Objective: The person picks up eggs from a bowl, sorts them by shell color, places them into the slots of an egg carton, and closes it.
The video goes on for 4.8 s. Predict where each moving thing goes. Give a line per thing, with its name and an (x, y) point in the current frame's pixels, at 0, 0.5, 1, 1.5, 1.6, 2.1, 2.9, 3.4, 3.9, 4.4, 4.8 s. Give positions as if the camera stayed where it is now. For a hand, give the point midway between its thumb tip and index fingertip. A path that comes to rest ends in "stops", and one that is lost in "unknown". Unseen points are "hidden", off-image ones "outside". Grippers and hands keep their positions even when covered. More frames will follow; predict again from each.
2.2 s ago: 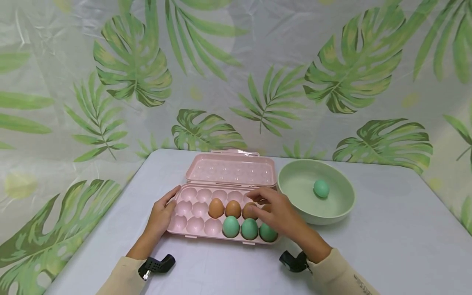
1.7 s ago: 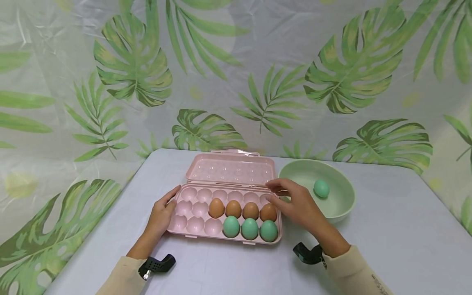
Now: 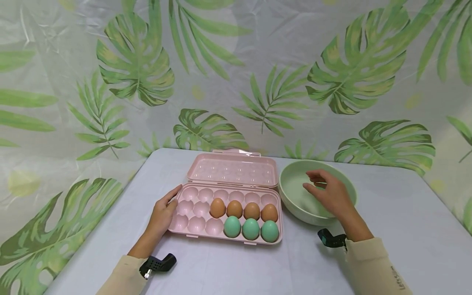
green egg: (323, 188) (323, 188) (323, 188) (322, 187) (322, 187) (315, 191) (312, 195) (311, 196) (310, 195) stops
right hand: (307, 178) (315, 179) (316, 181) (315, 182) (315, 182) (312, 185) (309, 192) (310, 194) (309, 193) stops

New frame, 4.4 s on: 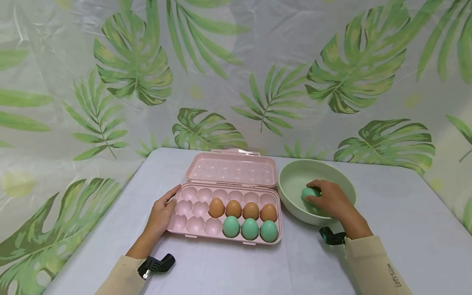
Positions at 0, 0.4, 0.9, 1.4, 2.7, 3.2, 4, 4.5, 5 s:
green egg: (310, 194) (309, 193) (307, 187) (304, 184) (269, 188) (250, 188) (223, 191) (217, 197) (215, 203)
right hand: (309, 191) (309, 189) (307, 185) (303, 182) (269, 187) (250, 185) (223, 188) (217, 195) (215, 203)

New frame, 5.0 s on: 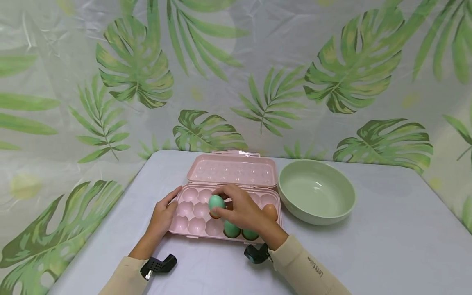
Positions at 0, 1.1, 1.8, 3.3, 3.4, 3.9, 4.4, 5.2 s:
green egg: (216, 203) (214, 214) (213, 218) (213, 224) stops
left hand: (183, 192) (183, 192) (184, 192) (184, 192) (184, 192) (185, 189) (185, 167) (194, 149)
right hand: (216, 203) (215, 214) (215, 217) (216, 219) (215, 218) (226, 195) (250, 156) (266, 148)

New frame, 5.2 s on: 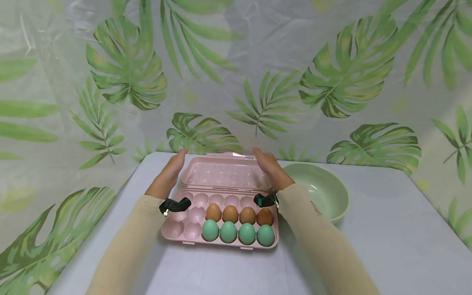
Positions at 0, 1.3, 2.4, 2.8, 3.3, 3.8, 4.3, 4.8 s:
pink plastic egg carton: (223, 201) (224, 199) (222, 194) (221, 194) (220, 199) (219, 210) (218, 215) (218, 217)
left hand: (189, 152) (195, 155) (184, 145) (176, 145) (165, 157) (160, 177) (164, 198) (166, 212)
right hand: (262, 151) (264, 150) (276, 139) (275, 143) (281, 156) (285, 182) (286, 204) (283, 215)

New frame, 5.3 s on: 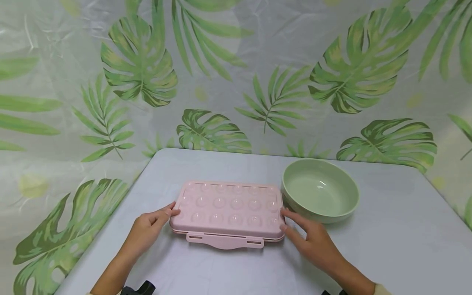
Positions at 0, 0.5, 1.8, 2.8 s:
left hand: (180, 209) (185, 215) (202, 226) (203, 225)
right hand: (283, 217) (263, 229) stops

